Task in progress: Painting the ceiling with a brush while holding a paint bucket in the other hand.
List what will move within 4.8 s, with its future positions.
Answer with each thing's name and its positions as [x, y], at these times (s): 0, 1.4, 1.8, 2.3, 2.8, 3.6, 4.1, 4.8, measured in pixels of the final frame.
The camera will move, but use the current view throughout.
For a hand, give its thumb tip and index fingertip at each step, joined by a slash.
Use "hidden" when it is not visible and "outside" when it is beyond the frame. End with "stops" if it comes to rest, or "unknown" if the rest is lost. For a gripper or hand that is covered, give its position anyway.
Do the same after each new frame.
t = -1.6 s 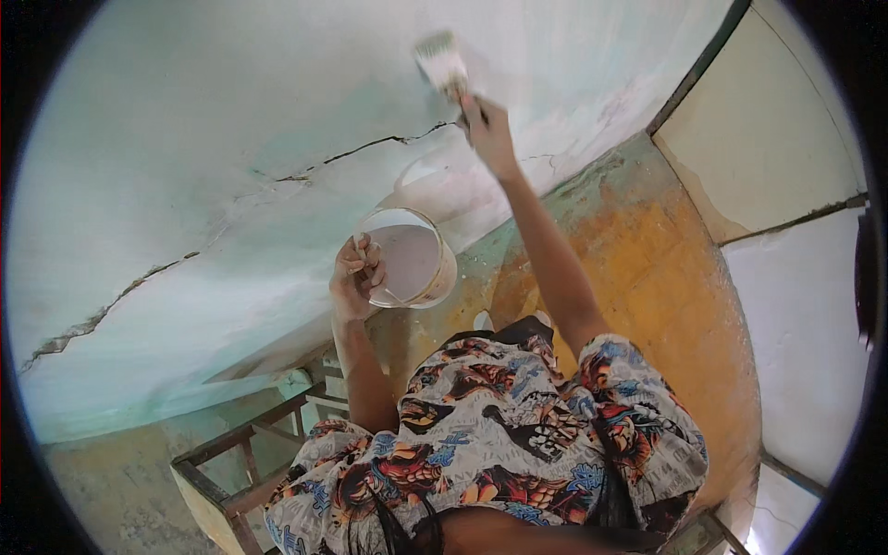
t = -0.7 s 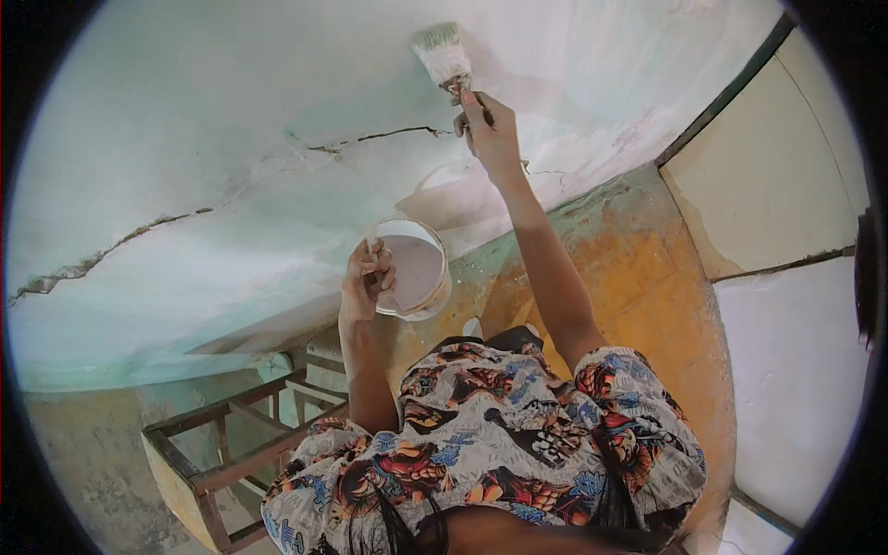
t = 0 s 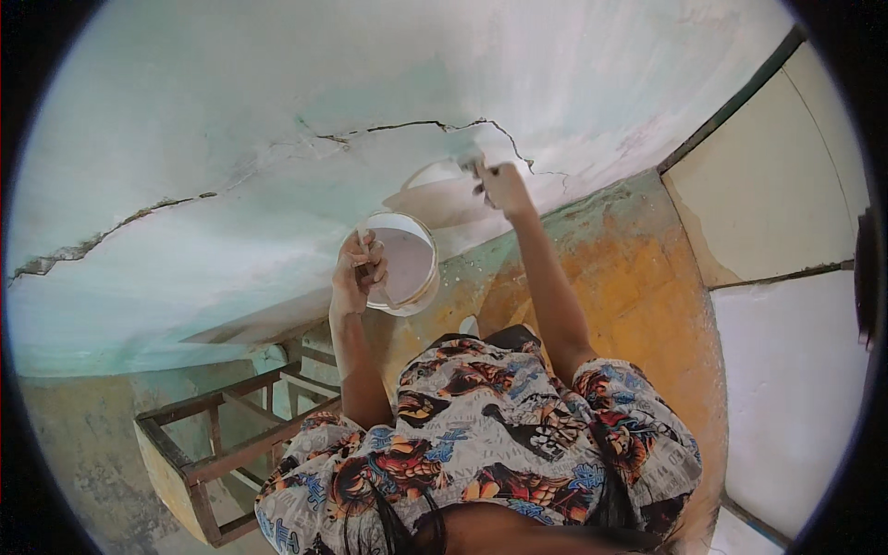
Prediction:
white paint bucket: [395, 264] [388, 263] [393, 267] [387, 264] [381, 258] [373, 270] [382, 262] [384, 263]
wide paint brush: [472, 160] [468, 28] [473, 186] [457, 114] [402, 214] [431, 234] [446, 245] [447, 248]
right hand: [476, 163]/[475, 181] [478, 56]/[457, 68] [477, 196]/[475, 206] [471, 121]/[464, 141] [433, 204]/[435, 197] [419, 250]/[410, 245] [481, 244]/[489, 234] [480, 267]/[477, 252]

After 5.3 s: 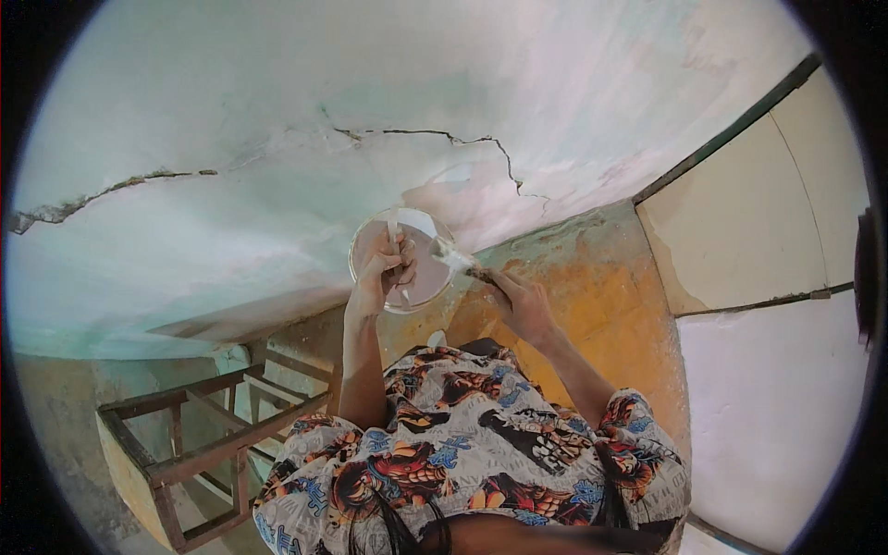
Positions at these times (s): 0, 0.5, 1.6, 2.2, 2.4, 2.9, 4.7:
white paint bucket: [404, 259] [405, 260] [388, 271] [385, 263] [388, 263] [383, 271] [377, 271]
wide paint brush: [462, 262] [464, 267] [471, 114] [457, 150] [457, 196] [453, 212] [457, 78]
left hand: [396, 259]/[400, 243] [395, 253]/[404, 229] [359, 257]/[364, 241] [357, 255]/[357, 243] [357, 256]/[358, 244] [355, 259]/[358, 246] [342, 259]/[347, 244]
right hand: [494, 290]/[488, 273] [492, 291]/[490, 273] [480, 145]/[467, 146] [469, 178]/[457, 186] [465, 216]/[456, 224] [459, 222]/[454, 235] [477, 103]/[467, 128]

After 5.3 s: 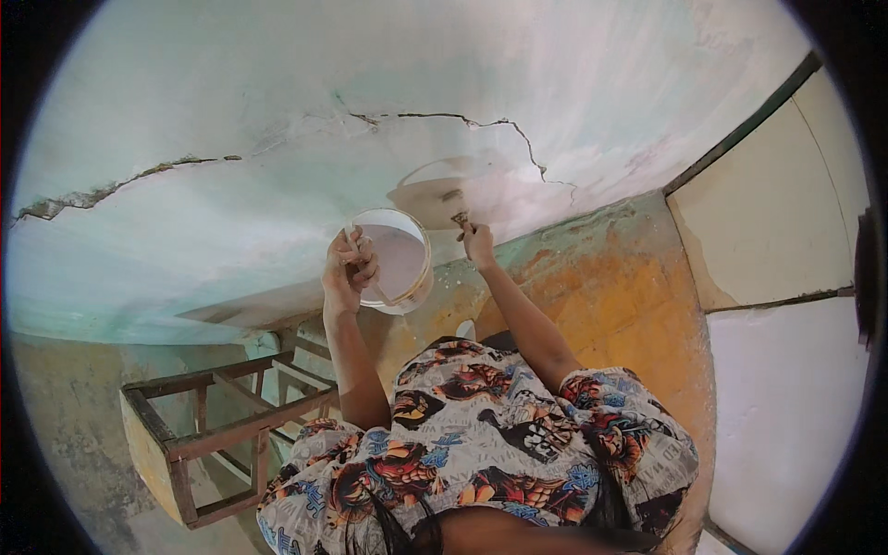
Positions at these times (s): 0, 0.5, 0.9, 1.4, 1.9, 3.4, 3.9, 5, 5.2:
wide paint brush: [457, 212] [473, 84] [483, 216] [516, 42] [495, 209] [428, 157] [423, 136] [430, 199] [419, 262]
left hand: [353, 251]/[357, 238] [345, 253]/[349, 242] [344, 254]/[351, 239] [344, 250]/[348, 239] [352, 247]/[354, 235] [345, 255]/[347, 245] [350, 260]/[355, 248] [353, 269]/[358, 252] [364, 267]/[374, 246]
right hand: [464, 220]/[462, 232] [487, 109]/[475, 122] [486, 223]/[484, 234] [530, 73]/[511, 78] [503, 221]/[497, 230] [436, 183]/[429, 200] [425, 159]/[425, 188] [450, 224]/[455, 220] [441, 260]/[443, 248]

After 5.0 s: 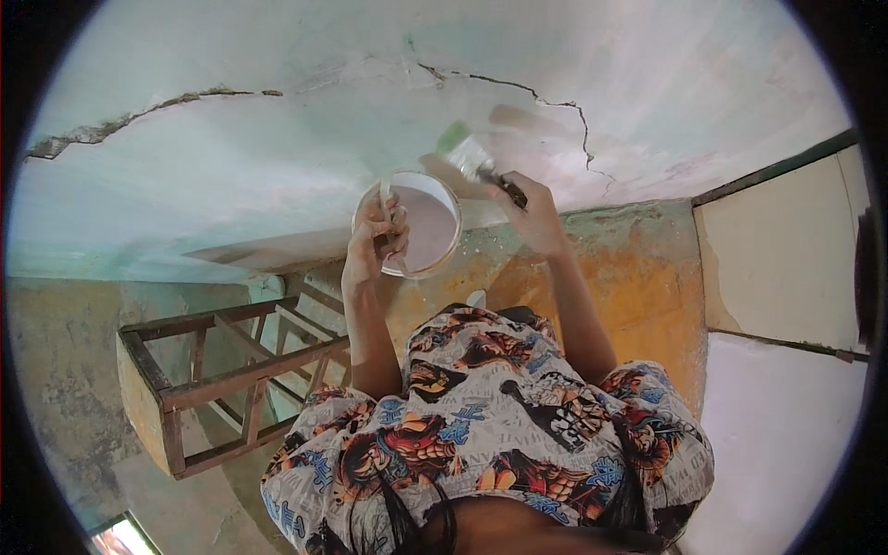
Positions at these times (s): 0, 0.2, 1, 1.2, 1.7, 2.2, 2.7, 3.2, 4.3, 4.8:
white paint bucket: [411, 225] [415, 218] [425, 238] [425, 238] [432, 222] [440, 236] [448, 221] [446, 233] [442, 232] [453, 231]
wide paint brush: [476, 162] [454, 225] [468, 229] [490, 223] [491, 193] [477, 253] [522, 162] [554, 75] [554, 148] [596, 64]
left hand: [388, 222]/[394, 206] [400, 222]/[411, 202] [418, 234]/[427, 224] [421, 224]/[428, 215] [415, 207]/[421, 204] [425, 221]/[430, 214] [423, 215]/[433, 200] [422, 214]/[427, 200] stops
right hand: [493, 191]/[497, 188] [478, 227]/[480, 215] [483, 233]/[492, 223] [512, 240]/[518, 233] [526, 219]/[528, 207] [508, 278]/[511, 264] [535, 194]/[528, 195] [558, 112]/[542, 115] [561, 165]/[549, 177] [598, 103]/[581, 118]

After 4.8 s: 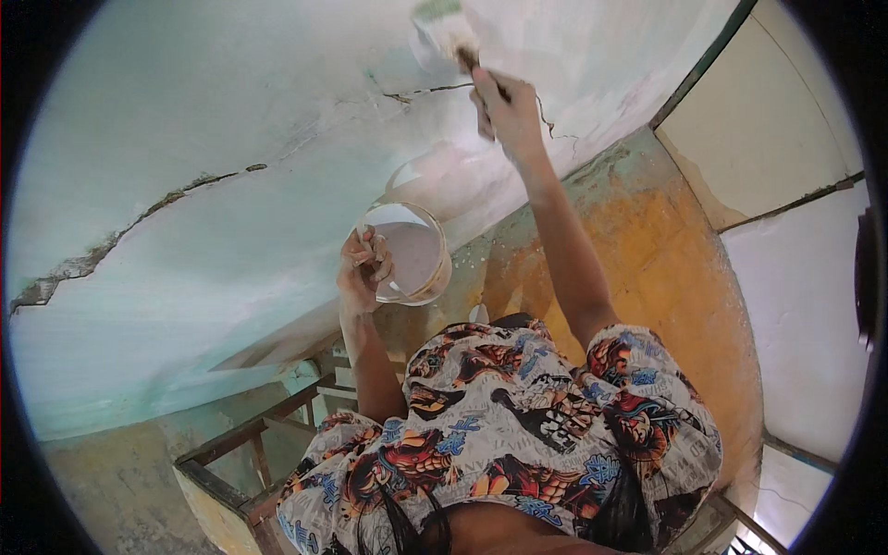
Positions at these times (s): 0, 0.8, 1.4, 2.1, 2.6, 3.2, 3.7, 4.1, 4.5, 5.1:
wide paint brush: [457, 42] [462, 113] [461, 134] [480, 55] [490, 183] [447, 28] [474, 191] [455, 117] [443, 68] [461, 162]
right hand: [477, 74]/[471, 97] [472, 121]/[470, 144] [473, 155]/[472, 172] [494, 81]/[488, 103] [495, 193]/[500, 209] [466, 52]/[461, 80] [483, 202]/[479, 213] [471, 130]/[462, 150] [461, 99]/[448, 118] [469, 170]/[465, 188]

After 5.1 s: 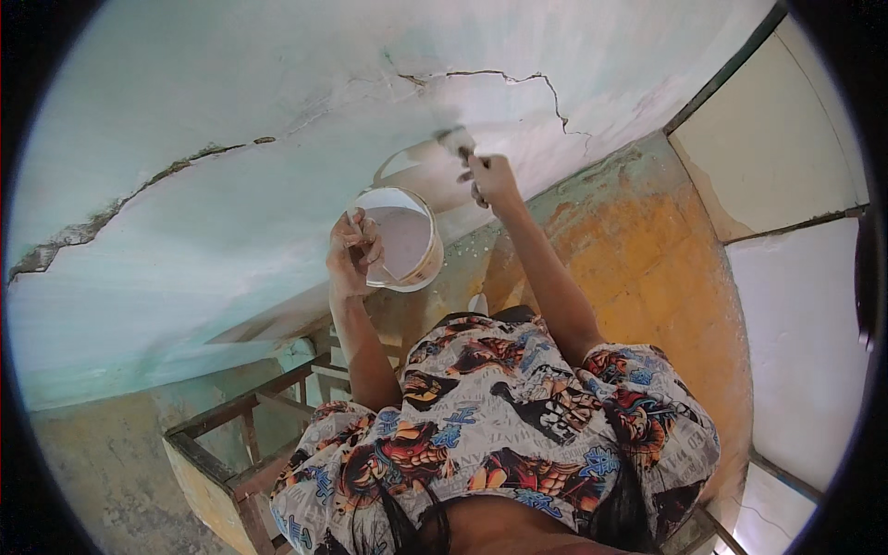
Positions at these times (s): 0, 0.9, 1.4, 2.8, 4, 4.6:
white paint bucket: [395, 240] [400, 240] [397, 241] [415, 240] [404, 245] [389, 245]
wide paint brush: [462, 147] [480, 211] [448, 72] [512, 133] [502, 105] outside
right hand: [470, 156]/[465, 174] [481, 213]/[480, 225] [479, 100]/[474, 134] [524, 152]/[514, 165] [510, 125]/[505, 140] outside

